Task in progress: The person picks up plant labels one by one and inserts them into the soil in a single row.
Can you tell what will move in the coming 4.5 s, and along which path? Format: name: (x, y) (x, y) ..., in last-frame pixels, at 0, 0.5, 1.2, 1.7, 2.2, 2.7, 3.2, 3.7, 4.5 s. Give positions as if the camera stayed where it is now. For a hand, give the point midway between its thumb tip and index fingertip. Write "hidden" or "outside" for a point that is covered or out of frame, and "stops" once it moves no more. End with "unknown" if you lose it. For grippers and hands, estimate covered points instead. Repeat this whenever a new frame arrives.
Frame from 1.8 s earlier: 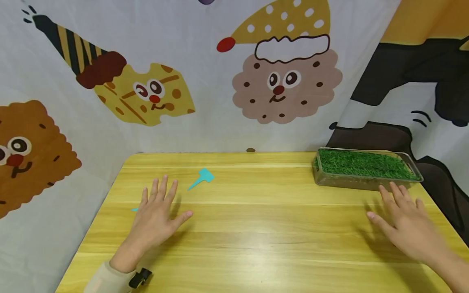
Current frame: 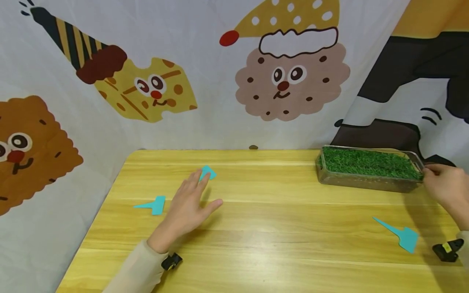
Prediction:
clear planter tray with green turf: (370, 168) (360, 168) (339, 171) (328, 175) (319, 178) (312, 180) (306, 182) (302, 187) (295, 194)
left hand: (216, 187) (230, 185) (245, 180) (258, 177) (269, 178) (265, 183) (258, 184) (252, 190) (243, 197)
right hand: (435, 170) (421, 171) (393, 173) (380, 175) (369, 177) (361, 179) (357, 184) (352, 189) (347, 197)

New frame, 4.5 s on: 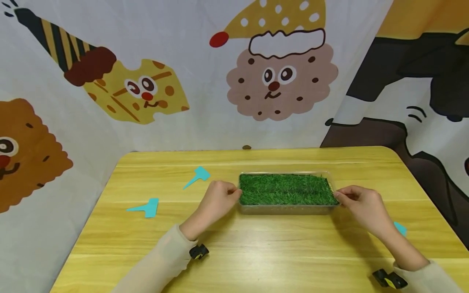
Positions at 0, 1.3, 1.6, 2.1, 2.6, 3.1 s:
clear planter tray with green turf: (287, 193) (275, 207) (272, 212) (267, 218) (264, 224) (265, 224)
left hand: (236, 197) (219, 214) (215, 219) (211, 228) (209, 234) (209, 234)
right hand: (337, 195) (325, 212) (323, 217) (319, 225) (318, 231) (323, 229)

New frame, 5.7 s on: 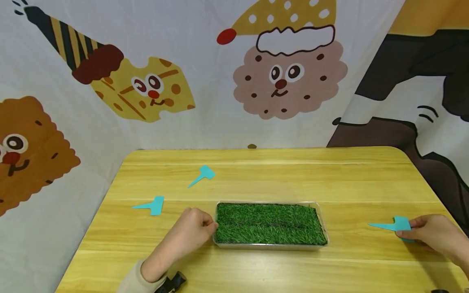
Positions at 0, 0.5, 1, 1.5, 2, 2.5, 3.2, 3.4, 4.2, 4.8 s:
turquoise T-shaped plant label: hidden hidden hidden (383, 205) (372, 193) (357, 189) (333, 196) (327, 199) (311, 213) (307, 215)

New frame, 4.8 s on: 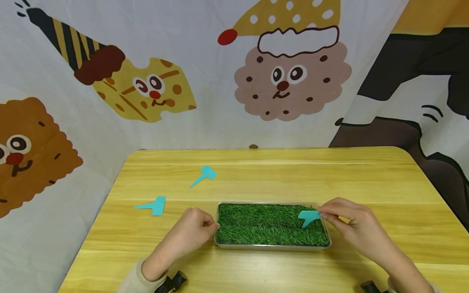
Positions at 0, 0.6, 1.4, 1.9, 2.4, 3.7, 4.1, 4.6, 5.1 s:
left hand: (215, 235) (215, 235) (214, 235) (215, 235) (215, 230) (215, 167) (215, 171) (212, 174) (204, 172)
right hand: (320, 216) (316, 221) (331, 211) (328, 226) stops

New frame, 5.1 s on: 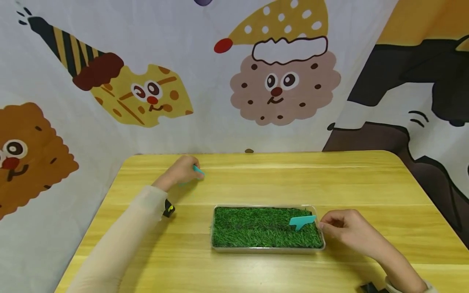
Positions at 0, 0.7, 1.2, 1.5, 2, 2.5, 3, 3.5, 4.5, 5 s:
turquoise T-shaped plant label: (197, 171) (192, 162) (192, 159) (193, 161) (198, 166) (210, 171) (230, 182) (248, 193) (262, 214) (263, 216)
left hand: (201, 176) (195, 159) (192, 158) (191, 162) (197, 168) (208, 175) (228, 187) (244, 196) (259, 214) (260, 216)

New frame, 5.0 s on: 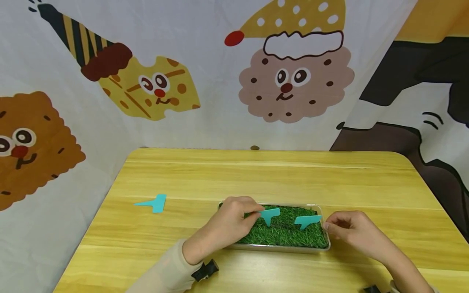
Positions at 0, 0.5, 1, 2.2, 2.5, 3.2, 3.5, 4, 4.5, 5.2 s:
left hand: (266, 214) (267, 216) (267, 217) (270, 220) (270, 218) (249, 210) (230, 205) (201, 195) (179, 192) (164, 203)

